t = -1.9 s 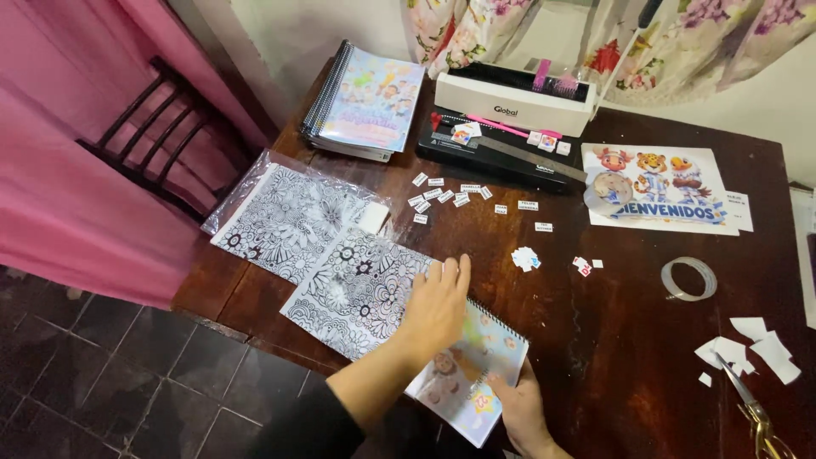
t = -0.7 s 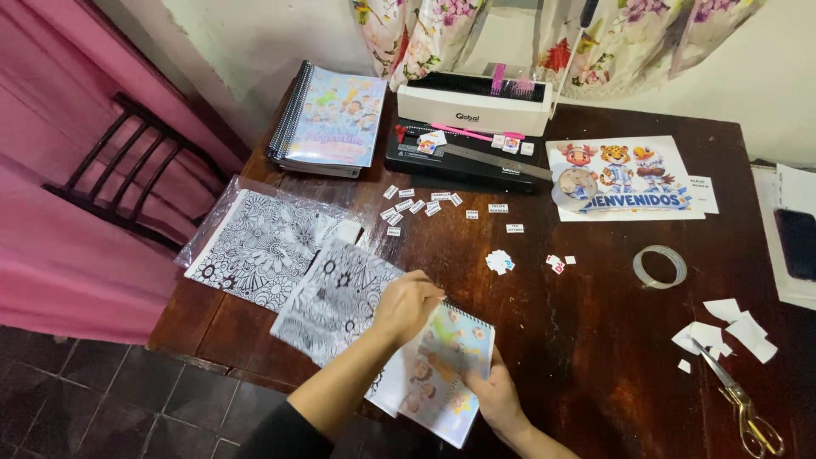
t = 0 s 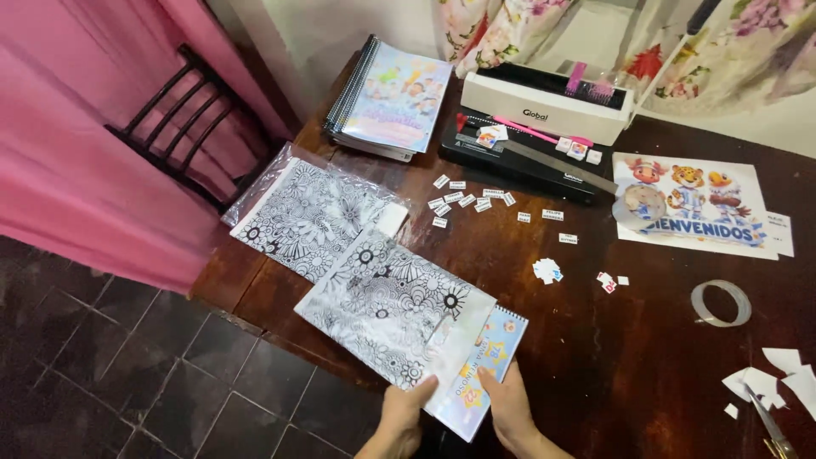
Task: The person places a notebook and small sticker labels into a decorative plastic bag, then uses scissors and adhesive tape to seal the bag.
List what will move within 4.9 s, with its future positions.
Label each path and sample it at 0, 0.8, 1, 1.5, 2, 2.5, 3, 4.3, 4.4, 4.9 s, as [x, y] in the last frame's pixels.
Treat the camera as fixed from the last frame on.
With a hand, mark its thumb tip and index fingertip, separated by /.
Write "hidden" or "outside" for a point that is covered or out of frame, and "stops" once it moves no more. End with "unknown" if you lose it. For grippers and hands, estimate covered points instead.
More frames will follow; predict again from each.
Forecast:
colorful spiral notebook: [472, 370] [437, 360] hidden hidden hidden hidden hidden hidden hidden hidden
black-and-white floral plastic bag: [393, 312] [385, 330] [367, 349] [406, 342] [448, 317] [438, 304] [423, 298] [386, 338] stops
left hand: [433, 381]/[431, 366] [438, 409]/[443, 402] [447, 417]/[453, 416] [414, 372]/[413, 343] [397, 297]/[406, 284] [357, 271]/[371, 250] [298, 266]/[319, 262] [445, 335]/[440, 326] [459, 361]/[455, 351] [549, 376]/[542, 361]
right hand: [481, 369]/[486, 347] [462, 369]/[460, 366] [454, 361]/[454, 364] [470, 334]/[471, 323] [536, 339]/[548, 325] [547, 313]/[540, 290] [553, 340]/[545, 325] [613, 290]/[614, 277] [609, 294]/[612, 285] [612, 293]/[617, 285]

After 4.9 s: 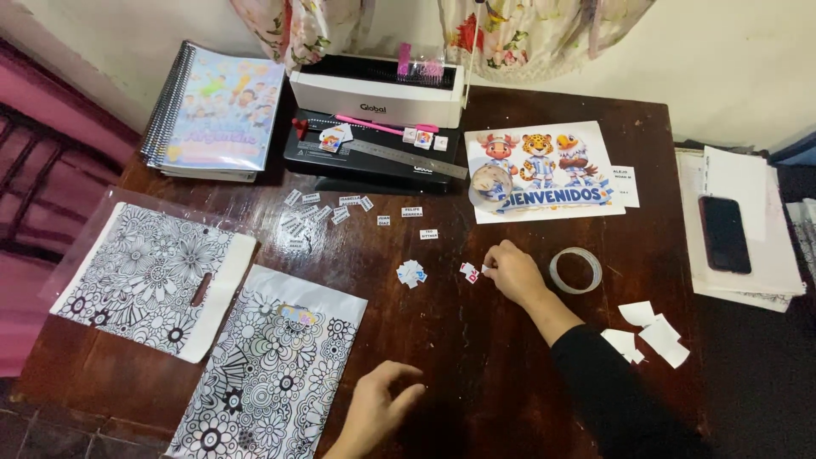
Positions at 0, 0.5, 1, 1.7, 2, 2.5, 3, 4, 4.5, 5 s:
colorful spiral notebook: hidden hidden hidden hidden hidden hidden hidden hidden [287, 323] [253, 369]
black-and-white floral plastic bag: [272, 370] [272, 370] [272, 370] [272, 370] [272, 370] [272, 370] [272, 370] [295, 388] [257, 391] [256, 406]
small red letter D sticker: [486, 269] [468, 305] [442, 361] [416, 402] [402, 415] [409, 423] hidden hidden [428, 361] [428, 361]
left hand: [417, 388]/[412, 371] [409, 420]/[404, 403] [414, 390]/[413, 373] [398, 413]/[403, 414] [382, 429]/[389, 429] [401, 437]/[401, 431] [427, 423]/[424, 421] [295, 312]/[298, 305] [250, 369]/[255, 351] [210, 423]/[210, 411]
right hand: [485, 272]/[489, 263] [487, 273]/[493, 269] [452, 367]/[444, 366] [414, 422]/[413, 412] [397, 442]/[398, 439] [407, 439]/[411, 429] [428, 419]/[430, 415] [424, 360]/[431, 338] [303, 362]/[296, 343] [277, 419]/[265, 414]

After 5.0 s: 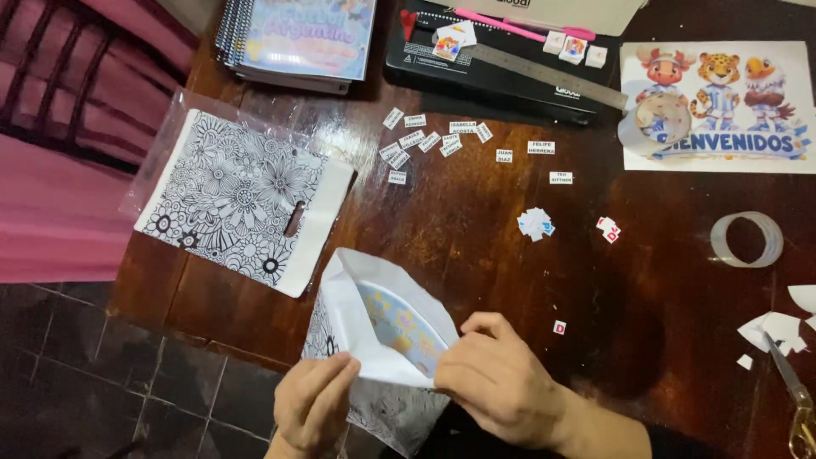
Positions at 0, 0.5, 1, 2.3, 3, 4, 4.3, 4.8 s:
colorful spiral notebook: [400, 328] [382, 351] [401, 352] hidden hidden hidden hidden hidden
black-and-white floral plastic bag: [379, 354] [375, 351] [388, 353] [360, 327] [351, 317] stops
left hand: [349, 376]/[352, 366] [342, 392]/[324, 390] [357, 402]/[335, 404] [374, 261]/[370, 262] [380, 275]/[378, 263] stops
right hand: [448, 394]/[436, 389] [435, 430]/[436, 428] [457, 428]/[456, 419] [482, 290]/[487, 283] [493, 117]/[495, 107] [487, 148]/[491, 139] [424, 122]/[426, 112] [439, 115]/[445, 110]

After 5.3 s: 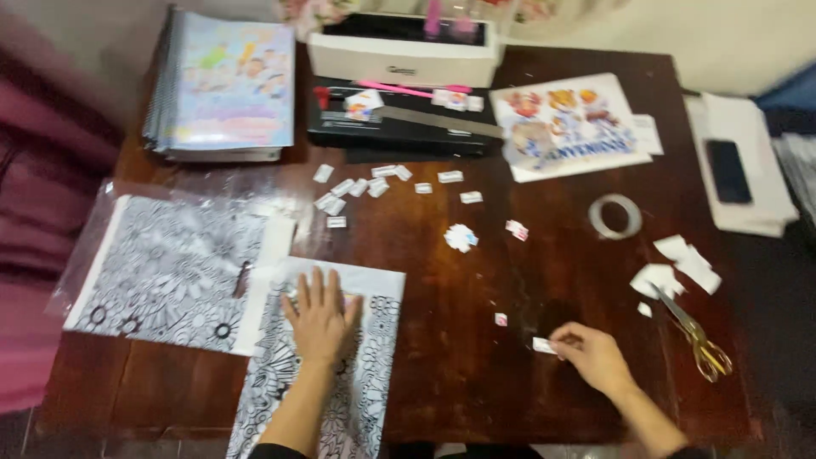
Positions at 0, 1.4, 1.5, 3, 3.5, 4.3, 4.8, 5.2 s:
small white name label: [544, 346] [539, 334] [539, 334] [539, 334] [621, 358] [639, 377] [609, 358] [648, 338]
roll of clear tape: [615, 217] [611, 321] [605, 335] [605, 337] [640, 342] [676, 310] [628, 271] [666, 241]
gold-handled scissors: [694, 331] [694, 331] [694, 331] [694, 331] [694, 331] [694, 331] [672, 312] [657, 317]
left hand: [354, 297]/[331, 271] [590, 317]/[575, 308] [579, 324]/[567, 320] [526, 330]/[518, 332] [551, 346]/[541, 340] [659, 363]/[658, 337] [633, 356]/[646, 309] [658, 351]/[694, 283]
right hand: [553, 344]/[553, 341] [607, 319]/[608, 313] [602, 333]/[600, 324] [567, 324]/[568, 319] [649, 358]/[663, 337] [704, 338]/[700, 310] [696, 325]/[702, 316] [687, 361]/[689, 357]

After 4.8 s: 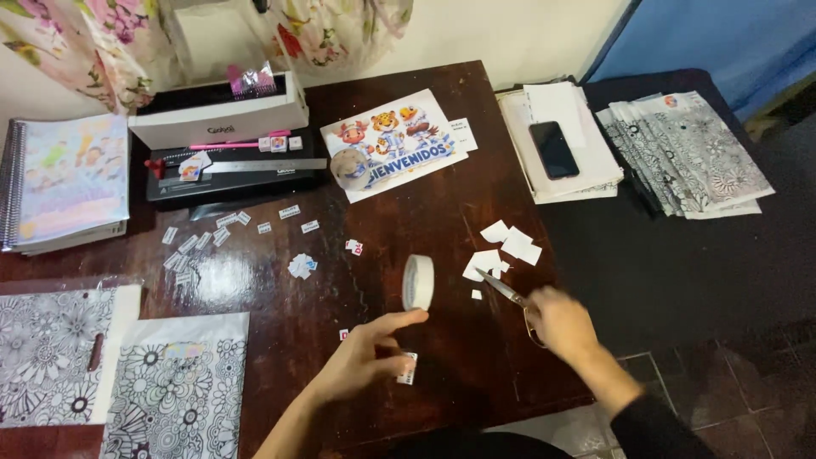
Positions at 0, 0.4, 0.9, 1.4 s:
small white name label: [407, 368] [410, 347] [412, 347] [417, 344]
roll of clear tape: [418, 282] [417, 253] [443, 256] [446, 255]
gold-handled scissors: [520, 301] [526, 307] [503, 352] [494, 345]
left hand: [412, 364]/[426, 315] [408, 359]/[423, 289] [408, 361]/[443, 293] [415, 361]/[450, 292]
right hand: [527, 312]/[531, 302] [544, 346]/[547, 340] [547, 395]/[544, 377] [536, 391]/[542, 369]

